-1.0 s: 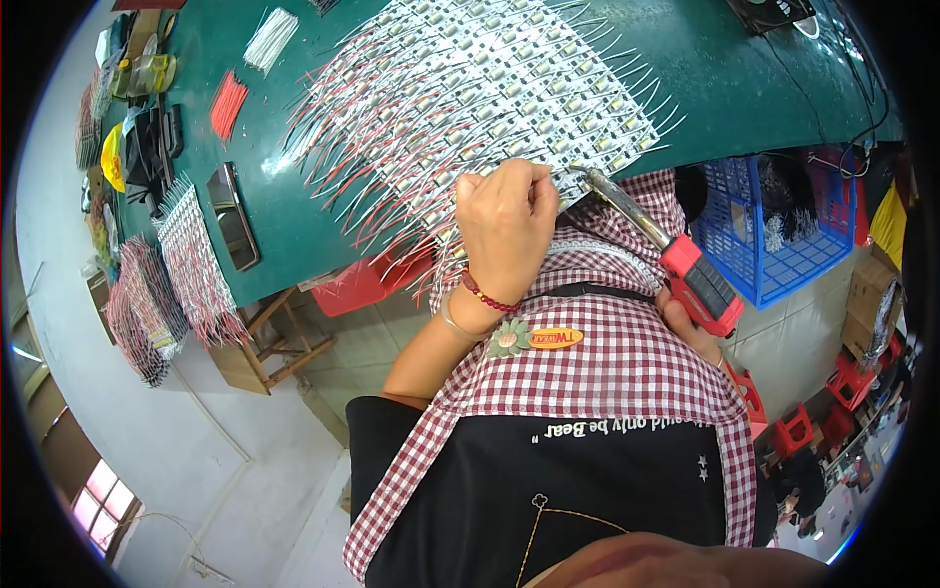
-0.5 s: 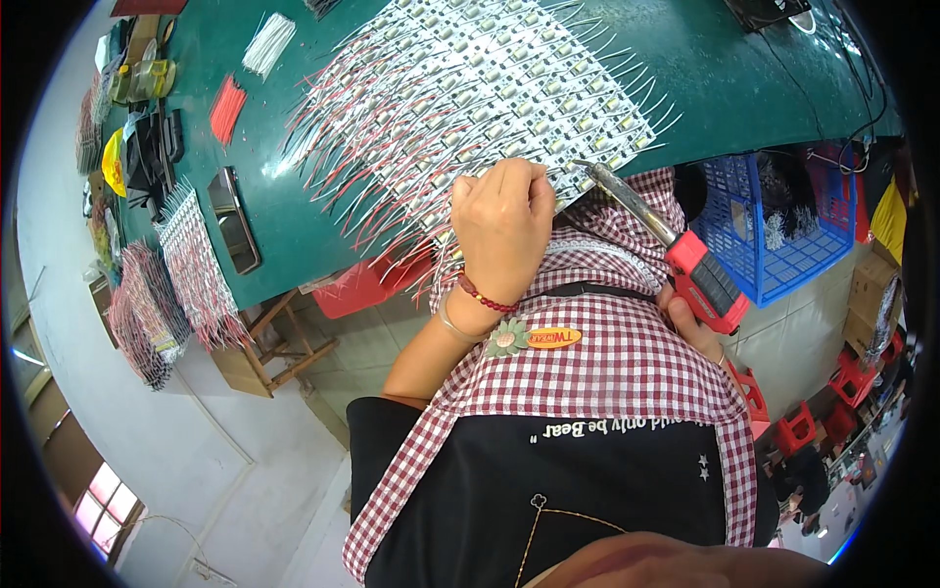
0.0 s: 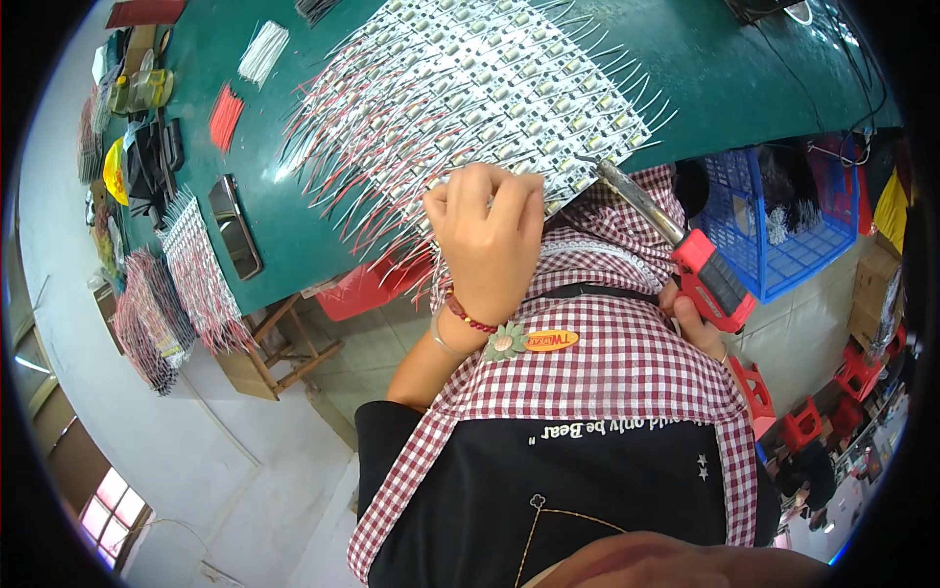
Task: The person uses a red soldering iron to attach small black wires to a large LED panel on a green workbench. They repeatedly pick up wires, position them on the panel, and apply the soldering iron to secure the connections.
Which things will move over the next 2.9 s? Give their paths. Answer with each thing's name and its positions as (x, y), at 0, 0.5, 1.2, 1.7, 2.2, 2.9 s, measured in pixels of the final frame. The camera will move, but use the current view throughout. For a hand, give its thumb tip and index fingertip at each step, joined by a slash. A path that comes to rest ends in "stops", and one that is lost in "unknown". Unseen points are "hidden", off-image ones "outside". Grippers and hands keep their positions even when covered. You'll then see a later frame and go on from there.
red soldering iron: (693, 253) (684, 273) (675, 272) (688, 269) (679, 256) (671, 258)
left hand: (534, 189)/(540, 183) (537, 210)/(559, 197) (541, 208)/(560, 194) (541, 211)/(559, 193) (528, 191)/(531, 175) (534, 196)/(549, 182)

